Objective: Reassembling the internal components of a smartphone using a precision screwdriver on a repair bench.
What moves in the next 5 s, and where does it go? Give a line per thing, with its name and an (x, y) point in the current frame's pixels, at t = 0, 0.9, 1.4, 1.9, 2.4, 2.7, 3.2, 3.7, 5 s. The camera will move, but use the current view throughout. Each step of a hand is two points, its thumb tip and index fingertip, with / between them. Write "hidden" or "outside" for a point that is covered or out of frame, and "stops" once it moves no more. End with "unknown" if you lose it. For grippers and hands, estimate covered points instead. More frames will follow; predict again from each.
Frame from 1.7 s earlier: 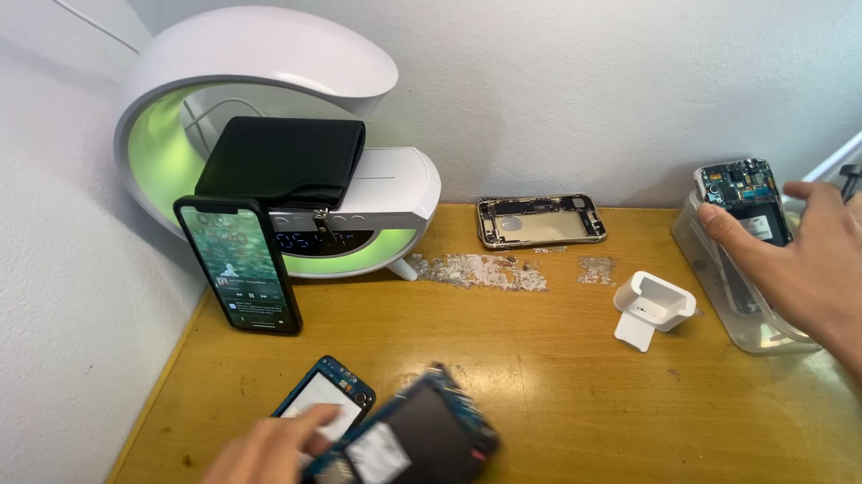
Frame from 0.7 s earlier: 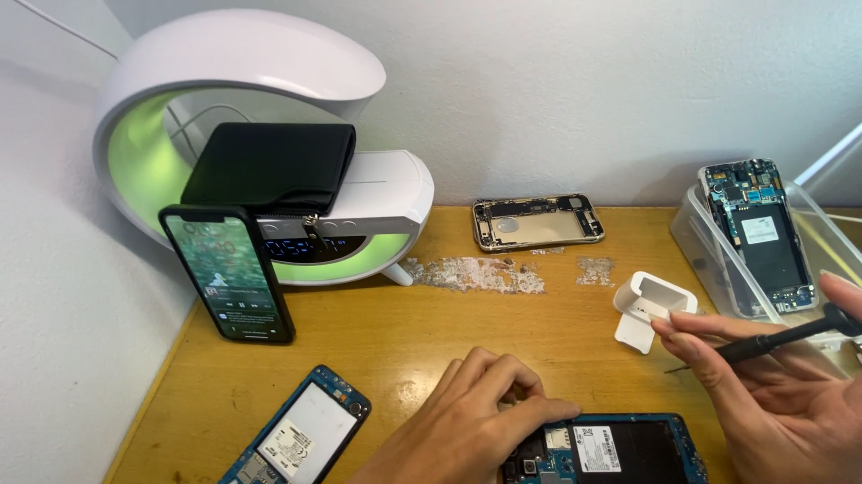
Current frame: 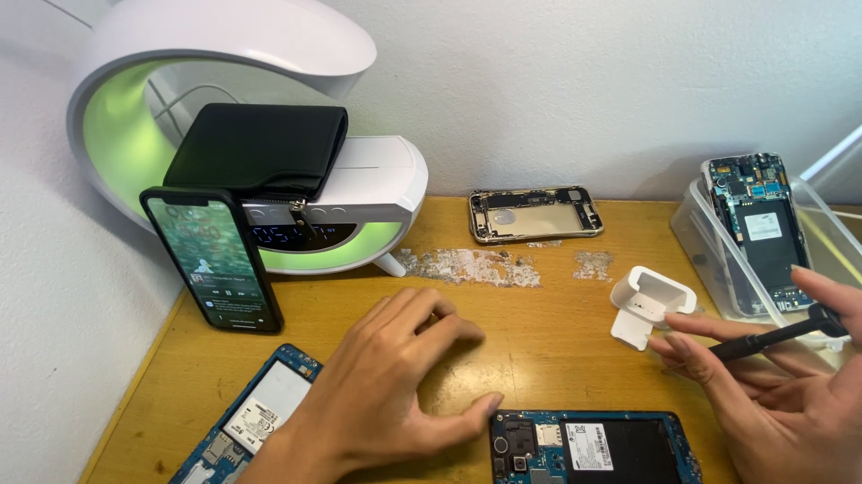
opened phone with black battery bay: (593, 450) (572, 444) (566, 433) stops
black precision screwdriver: (758, 342) (770, 347) (738, 362) (736, 361) (699, 353) (707, 365) (707, 360) (708, 365) (719, 356)
left hand: (504, 414)/(484, 352) outside/(548, 384) outside/(549, 376) (568, 483)/(549, 377) outside/(549, 380) stops
right hand: (680, 336)/(777, 265) (695, 338)/(809, 259) (665, 370)/(774, 301) (659, 373)/(770, 308) (644, 368)/(721, 293) (648, 372)/(734, 312) (644, 367)/(732, 304) (633, 368)/(736, 306) (662, 375)/(747, 302)

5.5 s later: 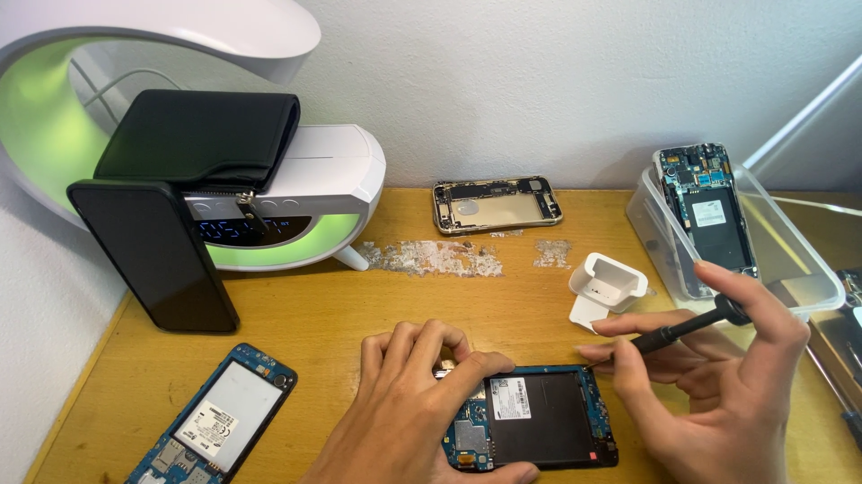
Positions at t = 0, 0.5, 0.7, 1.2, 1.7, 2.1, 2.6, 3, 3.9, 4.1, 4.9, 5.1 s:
right hand: (615, 353)/(696, 276) (608, 352)/(697, 274) (626, 341)/(705, 262) (627, 342)/(708, 268) (603, 362)/(691, 292) (613, 363)/(697, 286) (598, 359)/(698, 289) (572, 374)/(696, 290) (583, 379)/(690, 282) (593, 361)/(708, 267) stops

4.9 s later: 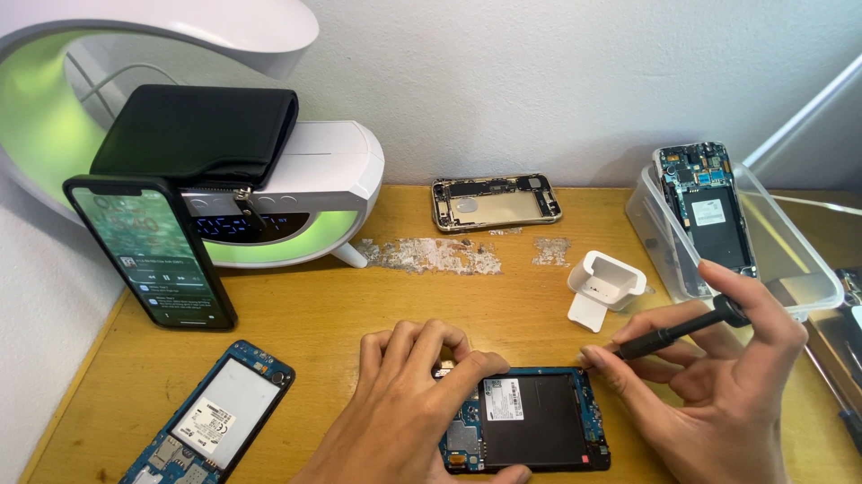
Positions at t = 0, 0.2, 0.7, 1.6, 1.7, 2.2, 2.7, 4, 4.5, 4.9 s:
black precision screwdriver: (667, 336) (670, 334) (674, 323) (671, 321) (670, 320) (674, 323) (681, 358) (670, 380) (657, 404) (661, 396)
left hand: (526, 481)/(499, 367) (527, 483)/(498, 368) (531, 449)/(542, 359) (577, 482)/(597, 352) outside/(596, 353) outside/(588, 358) outside/(567, 366) (573, 481)/(565, 366) stops
right hand: (589, 366)/(702, 273) (591, 359)/(707, 271) (599, 357)/(707, 263) (603, 350)/(707, 255) (604, 351)/(708, 254) (605, 352)/(713, 258) (595, 359)/(724, 296) (593, 369)/(707, 307) (580, 375)/(680, 357) (591, 385)/(686, 341)

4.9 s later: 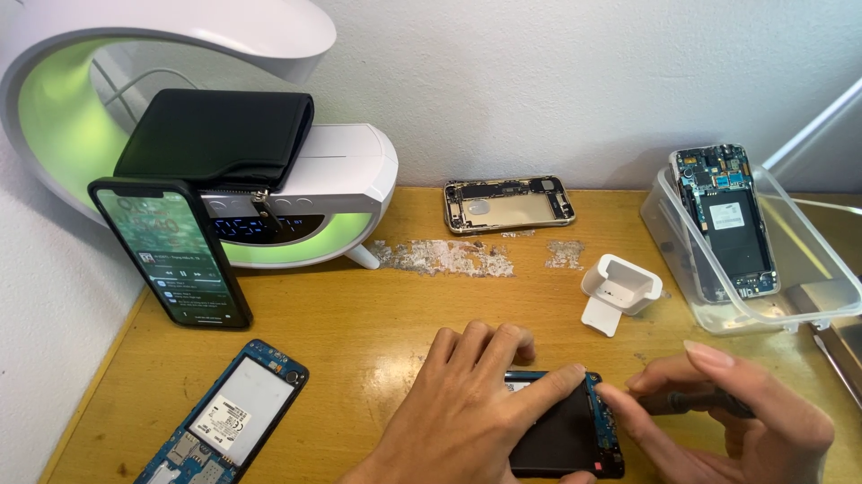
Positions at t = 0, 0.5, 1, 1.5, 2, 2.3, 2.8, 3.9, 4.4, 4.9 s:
black precision screwdriver: (677, 402) (683, 399) (687, 392) (685, 398) (687, 392) (687, 392) (687, 391) (687, 385) (687, 379) (700, 334)
right hand: (605, 390)/(704, 347) (622, 391)/(706, 340) (623, 375)/(700, 331) (627, 387)/(723, 340) (631, 378)/(724, 343) (629, 383)/(710, 340) (620, 377)/(720, 339) (641, 382)/(709, 324) (611, 388)/(715, 314) (639, 351)/(736, 270)

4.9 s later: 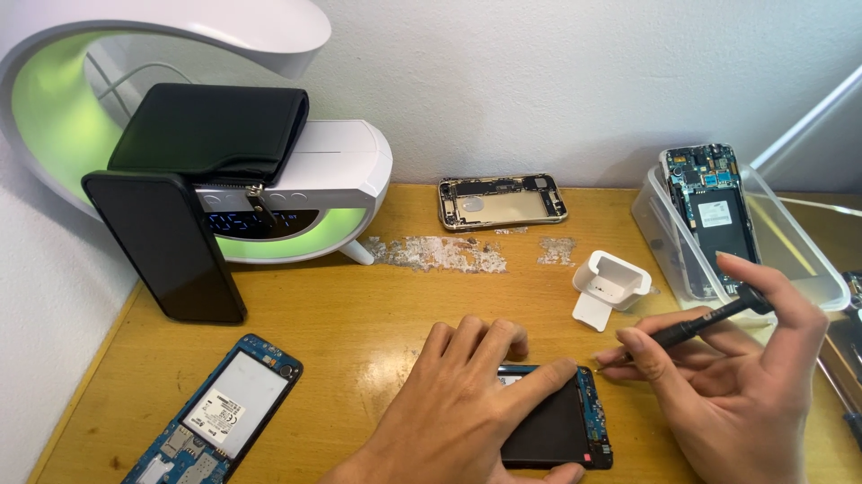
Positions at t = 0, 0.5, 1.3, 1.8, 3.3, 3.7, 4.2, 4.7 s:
black precision screwdriver: (687, 329) (671, 323) (691, 350) (676, 347) (657, 427) (660, 420) (664, 417) (671, 411)
right hand: (629, 346)/(722, 268) (627, 340)/(702, 267) (629, 354)/(729, 294) (609, 365)/(713, 291) (612, 378)/(657, 384) (614, 395)/(645, 368) (604, 394)/(672, 361) (622, 390)/(668, 346)

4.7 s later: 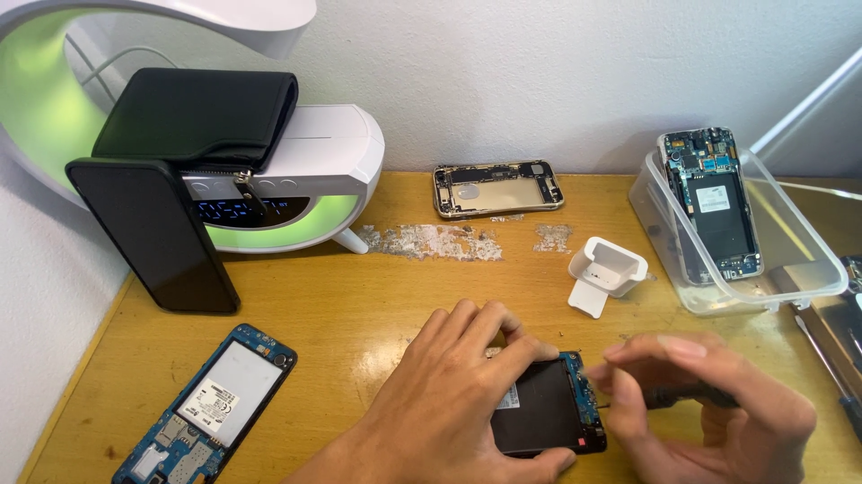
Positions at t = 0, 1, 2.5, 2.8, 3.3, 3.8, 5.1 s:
black precision screwdriver: (664, 395) (666, 393) (670, 384) (673, 380) (666, 393) (667, 383) (675, 313)
left hand: (565, 458)/(553, 360) (563, 458)/(553, 359) (564, 459)/(553, 360) (564, 461)/(553, 362) (564, 458)/(552, 360) (564, 459)/(552, 358) (571, 476)/(572, 356)
right hand: (616, 375)/(661, 331) (630, 382)/(683, 340) (628, 369)/(694, 326) (627, 358)/(703, 322) (625, 388)/(674, 343) (614, 374)/(689, 325) (629, 316)/(712, 253)

